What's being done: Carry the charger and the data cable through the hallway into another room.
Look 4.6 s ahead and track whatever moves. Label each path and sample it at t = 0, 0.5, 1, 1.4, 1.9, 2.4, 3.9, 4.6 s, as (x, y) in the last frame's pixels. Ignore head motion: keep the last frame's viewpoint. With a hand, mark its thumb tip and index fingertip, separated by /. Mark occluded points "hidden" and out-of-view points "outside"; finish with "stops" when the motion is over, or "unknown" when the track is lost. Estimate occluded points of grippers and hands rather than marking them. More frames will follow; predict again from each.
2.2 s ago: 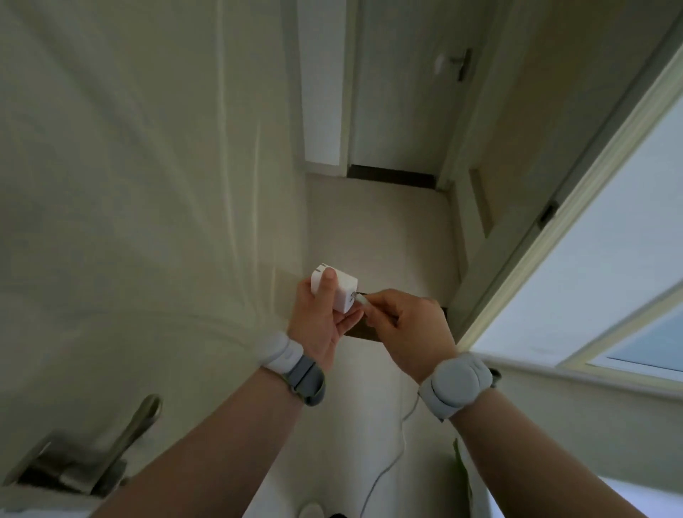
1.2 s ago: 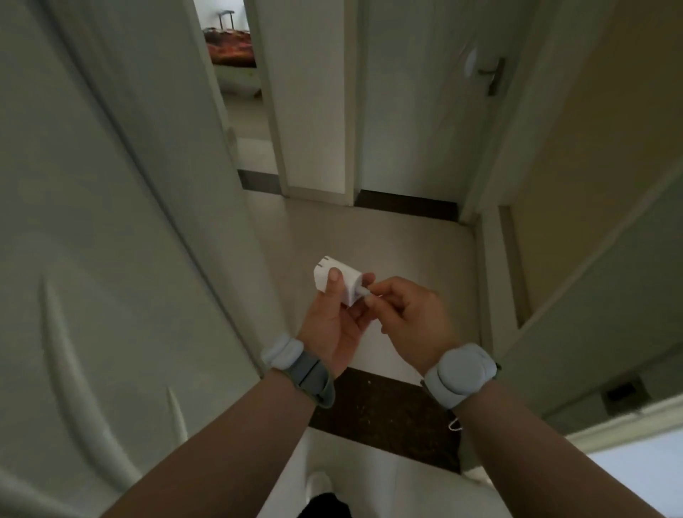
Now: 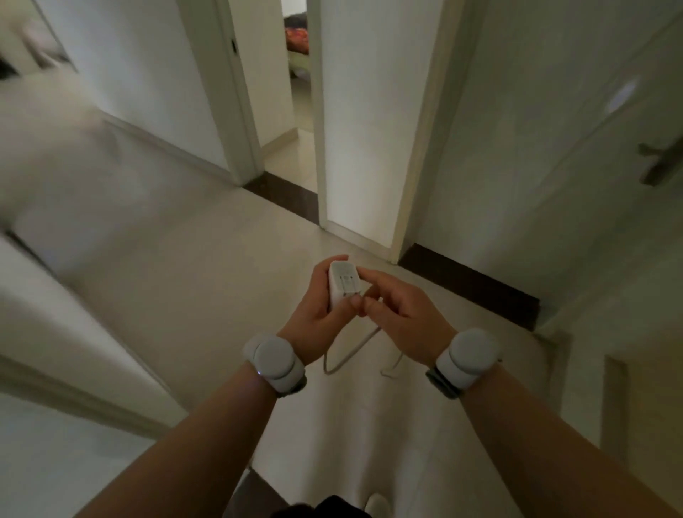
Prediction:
white charger: (344, 283) (272, 189) (232, 130) (192, 91) (193, 75) (185, 56) (291, 21) (328, 9)
white data cable: (357, 348) (287, 224) (252, 139) (229, 96) (209, 76) (216, 62) (297, 24) (337, 12)
left hand: (358, 294)/(347, 261) (266, 179)/(277, 173) (254, 143)/(229, 111) (205, 101)/(186, 82) (204, 80)/(186, 65) (198, 62)/(179, 49) (294, 24)/(290, 18) (331, 12)/(327, 5)
right hand: (359, 295)/(350, 260) (275, 185)/(274, 177) (249, 125)/(239, 121) (247, 100)/(243, 100) (217, 73)/(214, 76) (228, 62)/(227, 63) (299, 23)/(300, 24) (342, 12)/(342, 13)

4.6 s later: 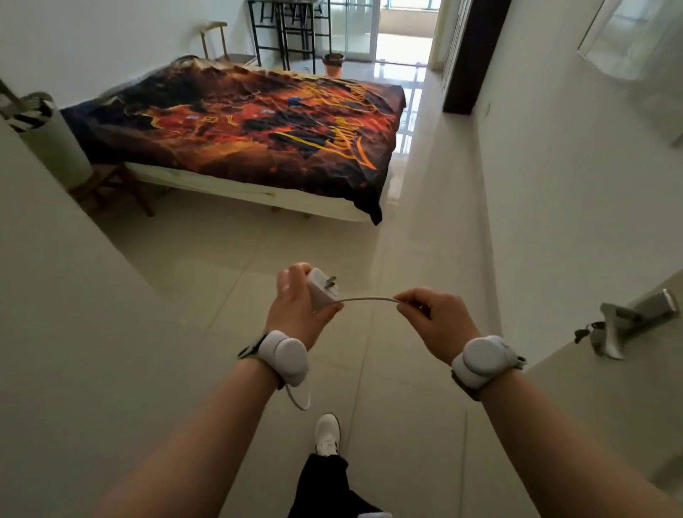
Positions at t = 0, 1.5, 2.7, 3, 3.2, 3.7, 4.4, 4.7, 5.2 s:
white charger: (321, 288) (424, 94) (447, 50) (442, 29) (448, 24) (454, 17) (423, 4) outside outside
white data cable: (369, 299) (438, 101) (446, 60) (451, 44) (444, 34) (451, 23) (439, 11) (430, 5) (423, 3)
left hand: (341, 300)/(311, 270) (435, 103)/(421, 88) (455, 52)/(444, 47) (451, 31)/(440, 26) (454, 27)/(448, 21) (459, 18)/(453, 16) (429, 4)/(421, 3) outside outside
right hand: (397, 305)/(393, 302) (454, 101)/(453, 103) (471, 40)/(470, 41) (462, 25)/(466, 18) (460, 19)/(460, 19) (471, 3)/(470, 5) outside outside outside

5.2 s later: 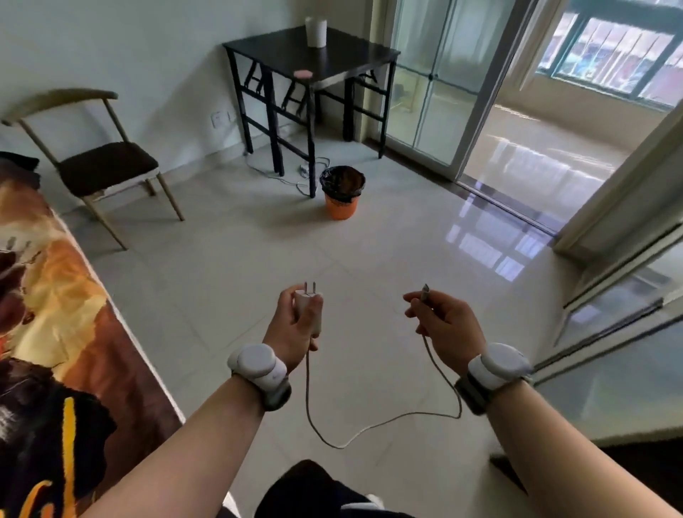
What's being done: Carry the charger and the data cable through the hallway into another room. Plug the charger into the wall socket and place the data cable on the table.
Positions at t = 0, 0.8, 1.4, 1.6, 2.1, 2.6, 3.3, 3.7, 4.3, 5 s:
white charger: (308, 309) (223, 145) (223, 85) (214, 76) (193, 53) (201, 48) (203, 54) (207, 78) (219, 111) (221, 117)
white data cable: (384, 423) (266, 181) (259, 106) (250, 99) (212, 72) (225, 59) (215, 55) (218, 71) (227, 109) (229, 123)
left hand: (320, 293)/(310, 290) (229, 137)/(222, 143) (231, 86)/(222, 85) (221, 78)/(213, 76) (200, 53)/(192, 55) (206, 48)/(199, 51) (205, 52)/(204, 61) (208, 78)/(209, 84) (222, 112)/(222, 117) (222, 115)/(224, 122)
right hand: (415, 300)/(404, 297) (294, 132)/(288, 134) (271, 75)/(264, 74) (259, 69)/(253, 68) (230, 45)/(225, 47) (232, 34)/(229, 35) (222, 41)/(221, 44) (220, 64)/(219, 66) (223, 103)/(223, 106) (229, 116)/(229, 118)

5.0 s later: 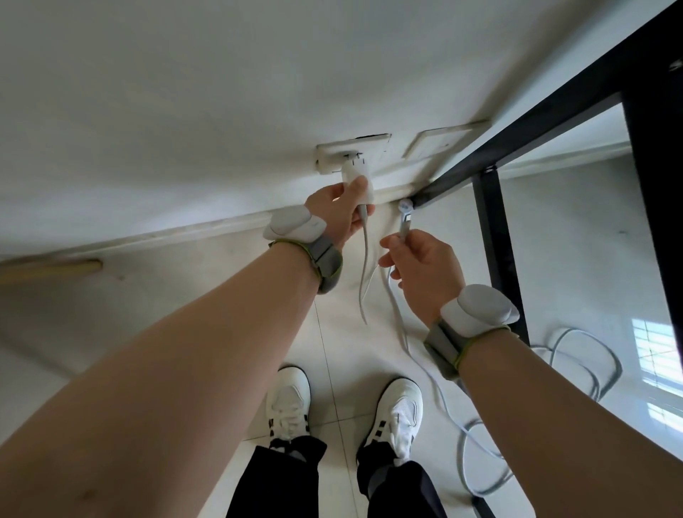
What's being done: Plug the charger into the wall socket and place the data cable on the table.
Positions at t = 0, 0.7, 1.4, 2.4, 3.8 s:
white charger: (356, 179) (367, 156) (367, 156) (367, 156) hidden
left hand: (365, 179)/(360, 191) (358, 165)/(349, 202) unknown
right hand: (393, 235)/(380, 242) (449, 223)/(434, 226) unknown

